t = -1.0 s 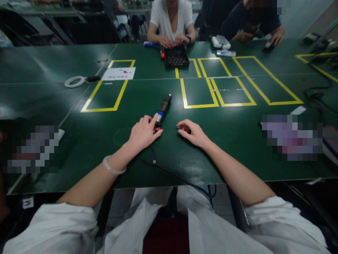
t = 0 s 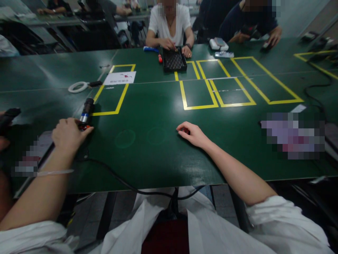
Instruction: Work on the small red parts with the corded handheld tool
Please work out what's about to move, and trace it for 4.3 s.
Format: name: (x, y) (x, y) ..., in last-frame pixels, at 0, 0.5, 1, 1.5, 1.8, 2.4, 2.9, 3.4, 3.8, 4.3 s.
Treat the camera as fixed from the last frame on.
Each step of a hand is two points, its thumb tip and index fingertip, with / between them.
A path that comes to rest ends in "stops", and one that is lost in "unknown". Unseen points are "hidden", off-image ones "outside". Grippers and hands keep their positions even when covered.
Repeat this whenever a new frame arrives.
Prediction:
black and blue corded electric screwdriver: (97, 116) (85, 117) stops

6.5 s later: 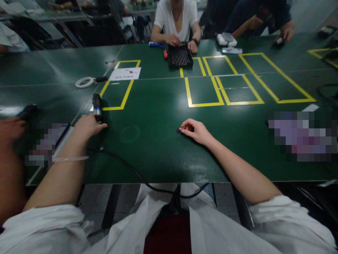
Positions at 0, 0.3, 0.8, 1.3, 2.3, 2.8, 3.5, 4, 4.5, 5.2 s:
black and blue corded electric screwdriver: hidden (120, 110) (174, 109) (184, 112) (182, 112) (145, 111) (91, 109) stops
small red part with metal tab: (180, 130) (180, 129) (184, 126) (184, 127) (181, 126) hidden hidden hidden (174, 121) (181, 127)

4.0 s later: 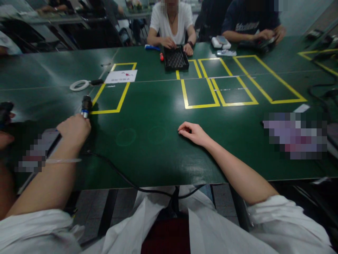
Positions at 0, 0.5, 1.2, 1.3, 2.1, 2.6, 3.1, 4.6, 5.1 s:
black and blue corded electric screwdriver: (85, 111) (84, 113) (84, 113) (84, 113) (84, 113) (84, 113) (84, 113) (103, 113) (167, 111)
small red part with metal tab: hidden (170, 124) (178, 130) (178, 130) (177, 131) (178, 131) (177, 132) (177, 133) (181, 127)
left hand: (91, 119)/(82, 121) (171, 122)/(174, 118) (176, 127)/(177, 129) (177, 128)/(177, 131) (178, 135)/(177, 130) (178, 136)/(175, 130) (178, 137)/(175, 131) (119, 126)/(109, 119) (172, 131)/(167, 116)
right hand: (180, 133)/(179, 133) (179, 134)/(178, 129) (178, 133)/(180, 130) (178, 133)/(180, 130) (178, 132)/(179, 131) (179, 134)/(179, 131) (179, 135)/(179, 131) (178, 134)/(179, 132) (182, 128)/(184, 126)

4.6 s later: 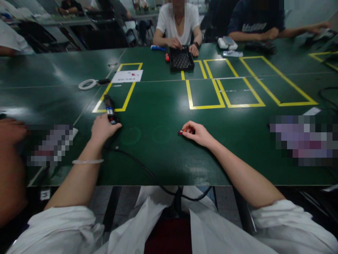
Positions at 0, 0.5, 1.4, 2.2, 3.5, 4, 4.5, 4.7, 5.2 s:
black and blue corded electric screwdriver: (110, 111) (172, 110) (183, 112) (175, 112) (93, 109) stops
small red part with metal tab: (181, 133) (186, 127) (185, 126) hidden hidden hidden (181, 127) stops
left hand: (124, 124)/(115, 117) (176, 131)/(172, 116) (184, 133)/(184, 118) (175, 127)/(171, 114) (101, 121)/(85, 117) (103, 113)/(96, 112) (182, 127)/(184, 129) (183, 129)/(183, 132) (183, 129)/(181, 128)
right hand: (183, 134)/(183, 131) (187, 128)/(188, 126) (189, 126)/(187, 127) (189, 125)/(188, 124) (187, 128)/(185, 126) (186, 129)/(185, 127) (184, 131)/(184, 126) (182, 133)/(182, 126) (183, 129)/(183, 127)

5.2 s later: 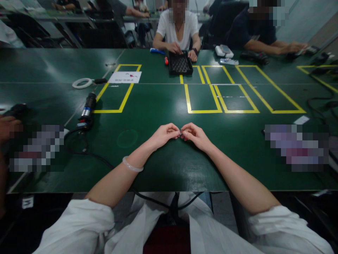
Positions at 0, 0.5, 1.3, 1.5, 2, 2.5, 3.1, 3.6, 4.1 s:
black and blue corded electric screwdriver: (87, 111) (87, 111) (87, 111) (87, 111) (87, 111) (87, 111) (87, 111) (105, 111) (115, 111)
left hand: (182, 134)/(179, 133) (182, 135)/(179, 132) (181, 136)/(178, 130) (182, 138)/(180, 131) (182, 135)/(180, 134) (181, 135)/(180, 134) (141, 122)/(138, 114) unknown

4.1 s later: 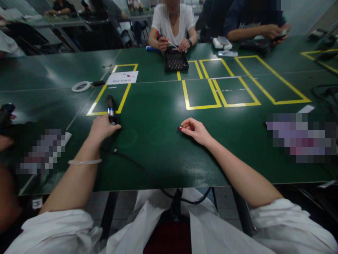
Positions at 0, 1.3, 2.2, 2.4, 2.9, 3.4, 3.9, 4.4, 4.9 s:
black and blue corded electric screwdriver: (111, 112) (182, 114) (182, 114) (182, 114) (162, 113) (111, 111) (97, 111) stops
small red part with metal tab: (180, 128) (182, 129) (182, 128) (182, 128) hidden hidden hidden (141, 118) hidden
left hand: (125, 126)/(116, 119) (181, 134)/(180, 118) (185, 130)/(180, 116) (184, 131)/(179, 116) (163, 127)/(157, 113) (117, 123)/(106, 115) (104, 121)/(93, 118) (141, 113)/(140, 114) (183, 129)/(186, 123)
right hand: (181, 131)/(182, 127) (185, 131)/(182, 130) (187, 124)/(185, 126) (188, 124)/(185, 127) (188, 125)/(185, 127) (186, 127)/(184, 129) (186, 128)/(184, 130) (185, 128)/(184, 130) (181, 134)/(181, 131)

